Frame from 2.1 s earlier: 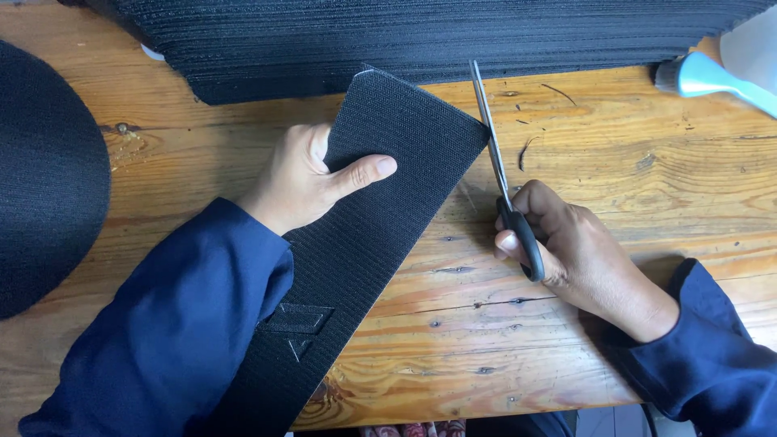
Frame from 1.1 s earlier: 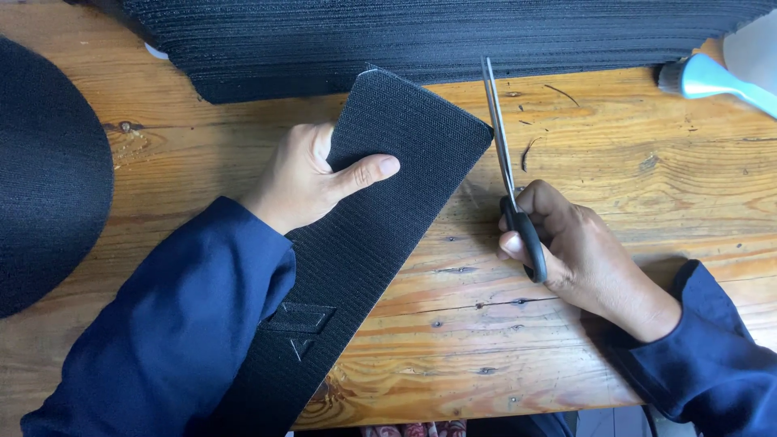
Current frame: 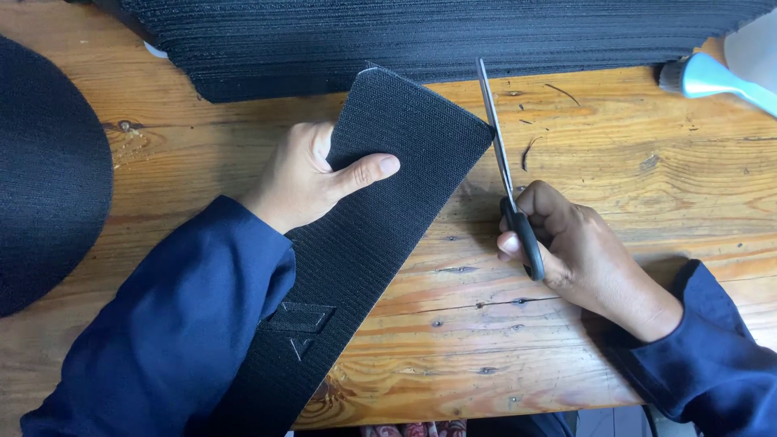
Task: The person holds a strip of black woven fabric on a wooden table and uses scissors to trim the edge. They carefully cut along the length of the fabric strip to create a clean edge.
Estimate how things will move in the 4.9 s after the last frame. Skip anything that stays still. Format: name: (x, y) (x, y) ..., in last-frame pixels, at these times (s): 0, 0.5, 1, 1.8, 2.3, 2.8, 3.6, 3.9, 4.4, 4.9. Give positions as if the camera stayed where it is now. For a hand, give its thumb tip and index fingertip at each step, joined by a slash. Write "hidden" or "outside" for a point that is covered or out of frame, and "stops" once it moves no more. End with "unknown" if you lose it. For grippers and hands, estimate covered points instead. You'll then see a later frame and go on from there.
left hand: (390, 163)/(360, 170) (389, 163)/(365, 169) (389, 163)/(371, 165) (388, 162)/(374, 163) (390, 162)/(378, 158) (390, 163)/(369, 167) (388, 163)/(378, 158) (388, 161)/(378, 153) (391, 164)/(365, 172) (391, 164)/(373, 168)
right hand: (501, 240)/(522, 231) (501, 240)/(521, 230) (500, 234)/(521, 231) (508, 239)/(519, 235) (498, 236)/(517, 232) (498, 239)/(509, 235) (503, 233)/(517, 234) (509, 247)/(514, 240) (499, 244)/(506, 235) (505, 240)/(516, 234)

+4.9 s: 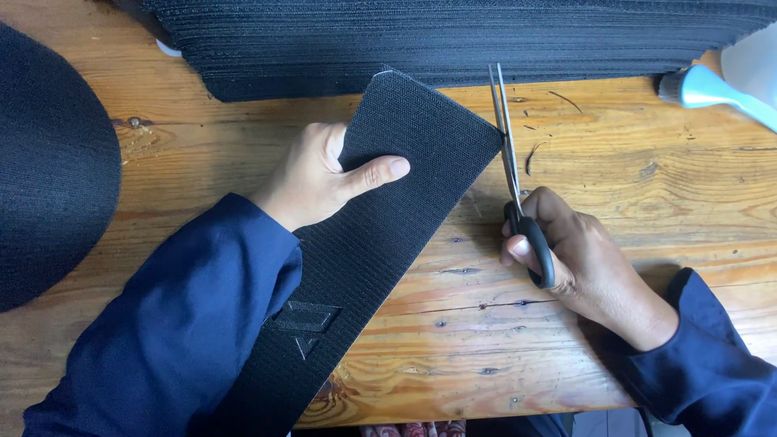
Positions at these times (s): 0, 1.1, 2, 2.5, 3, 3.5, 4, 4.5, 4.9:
black-handled scissors: (514, 189) (527, 192) (523, 194) (534, 191) (517, 187) (508, 189) stops
left hand: (400, 166)/(381, 169) (404, 168)/(388, 176) (399, 166)/(368, 175) (401, 166)/(370, 176) (400, 164)/(381, 172) (400, 165)/(384, 173) (400, 165)/(400, 163) (398, 165)/(404, 155) (399, 166)/(406, 156)
right hand: (510, 243)/(520, 237) (521, 241)/(553, 223) (522, 244)/(539, 234) (534, 245)/(556, 231) (516, 238)/(515, 232) (501, 240)/(506, 232) (503, 242)/(504, 233) (506, 243)/(510, 230) (502, 241)/(510, 230)

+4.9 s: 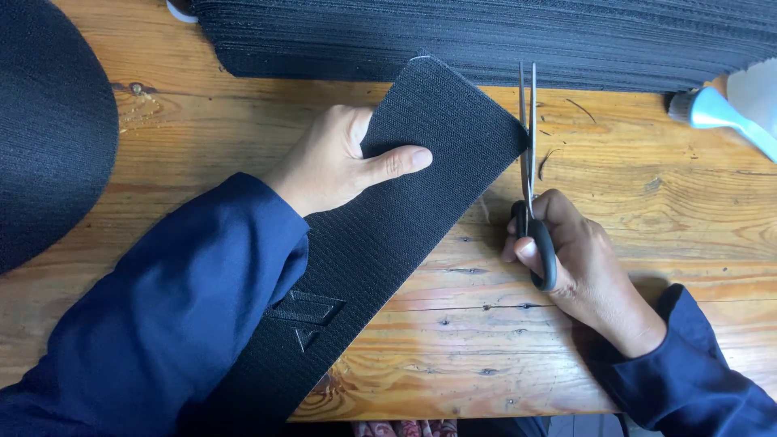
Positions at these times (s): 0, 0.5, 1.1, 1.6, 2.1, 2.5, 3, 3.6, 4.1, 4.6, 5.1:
black-handled scissors: (528, 192) (526, 191) (524, 193) (523, 193) (523, 194) (525, 192) (532, 194) (530, 196) (529, 201) (527, 200) (547, 195)
left hand: (425, 159)/(429, 150) (427, 158)/(427, 149) (427, 160)/(427, 150) (428, 160)/(421, 157) (427, 161)/(418, 160) (426, 161)/(421, 154) (426, 162)/(427, 152) (427, 164)/(426, 155) (428, 168)/(402, 174) (423, 171)/(392, 173) (423, 172)/(406, 164)
right hand: (518, 243)/(522, 233) (511, 240)/(522, 235) (511, 242)/(512, 242) (507, 242)/(513, 238) (507, 243)/(509, 239) (508, 240)/(516, 240) (512, 241)/(529, 236) (514, 245)/(534, 236) (516, 249)/(546, 233) (521, 255)/(562, 234) (539, 248)/(570, 233)

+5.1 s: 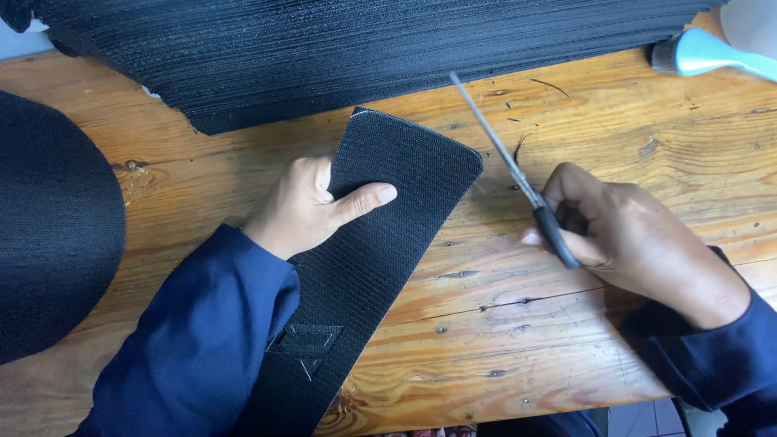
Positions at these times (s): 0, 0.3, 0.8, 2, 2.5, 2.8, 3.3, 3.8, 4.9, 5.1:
left hand: (386, 192)/(374, 185) (387, 192)/(381, 174) (386, 189)/(381, 177) (385, 186)/(356, 196) (387, 187)/(347, 201) (387, 187)/(363, 200) (388, 187)/(354, 202) stops
right hand: (527, 242)/(557, 221) (536, 244)/(562, 222) (543, 237)/(546, 228) (516, 247)/(546, 230) (538, 242)/(542, 228) (534, 249)/(541, 228) (514, 252)/(537, 231) (511, 253)/(537, 232) (533, 252)/(548, 225) (538, 248)/(548, 224)

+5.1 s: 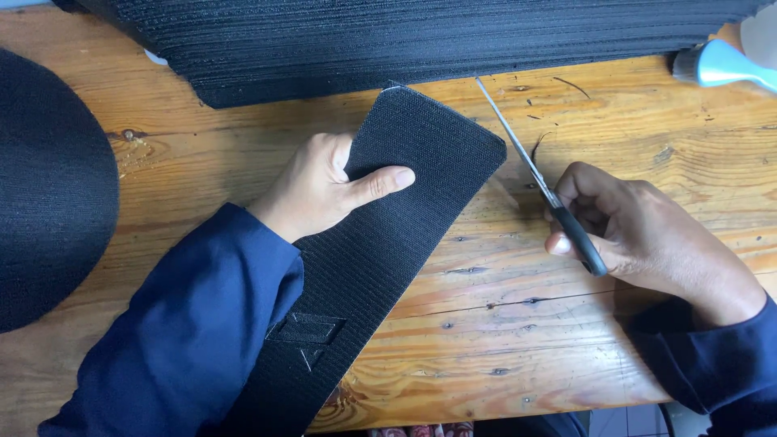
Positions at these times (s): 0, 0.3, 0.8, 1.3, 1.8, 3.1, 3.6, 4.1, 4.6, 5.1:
black-handled scissors: (544, 187) (538, 188) (535, 186) (532, 190) (534, 192) (535, 187) (537, 185) (564, 144) (572, 168) (552, 158)
left hand: (405, 176)/(367, 189) (408, 176)/(385, 186) (407, 177)/(397, 180) (407, 179)/(403, 175) (409, 180)/(402, 177) (410, 184)/(401, 180) (411, 183)/(396, 184) (407, 183)/(386, 187) (408, 182)/(398, 170) (392, 180)/(388, 174)
right hand: (551, 248)/(563, 224) (545, 250)/(566, 223) (541, 247)/(563, 221) (536, 250)/(562, 230) (536, 250)/(572, 228) (542, 248)/(588, 214) (544, 238)/(580, 222) (564, 210)/(558, 186) (537, 223)/(542, 192) (536, 210)/(524, 180)

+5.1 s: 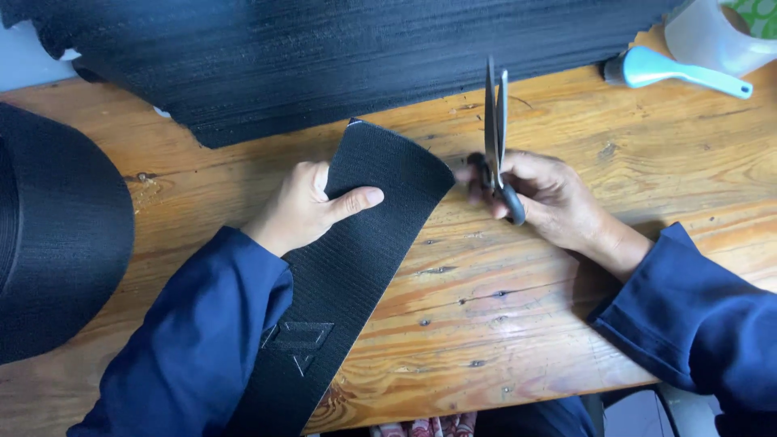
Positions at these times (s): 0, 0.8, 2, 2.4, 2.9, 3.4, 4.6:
black woven fabric strip: (342, 265) (343, 269) (361, 313) stops
black-handled scissors: (495, 164) (510, 150) (514, 174) (513, 203) (499, 206) (497, 202) (494, 200)
left hand: (363, 196)/(361, 192) (375, 193)/(361, 201) (423, 246)/(363, 244) (420, 249)/(385, 243) (424, 251)/(386, 247) (426, 251)/(391, 243) (425, 251)/(383, 247)
right hand: (487, 210)/(476, 185) (454, 174)/(472, 151) (535, 229)/(541, 189) (550, 253)/(550, 213) (541, 235)/(534, 212) (542, 237)/(535, 205) (537, 241)/(538, 210)

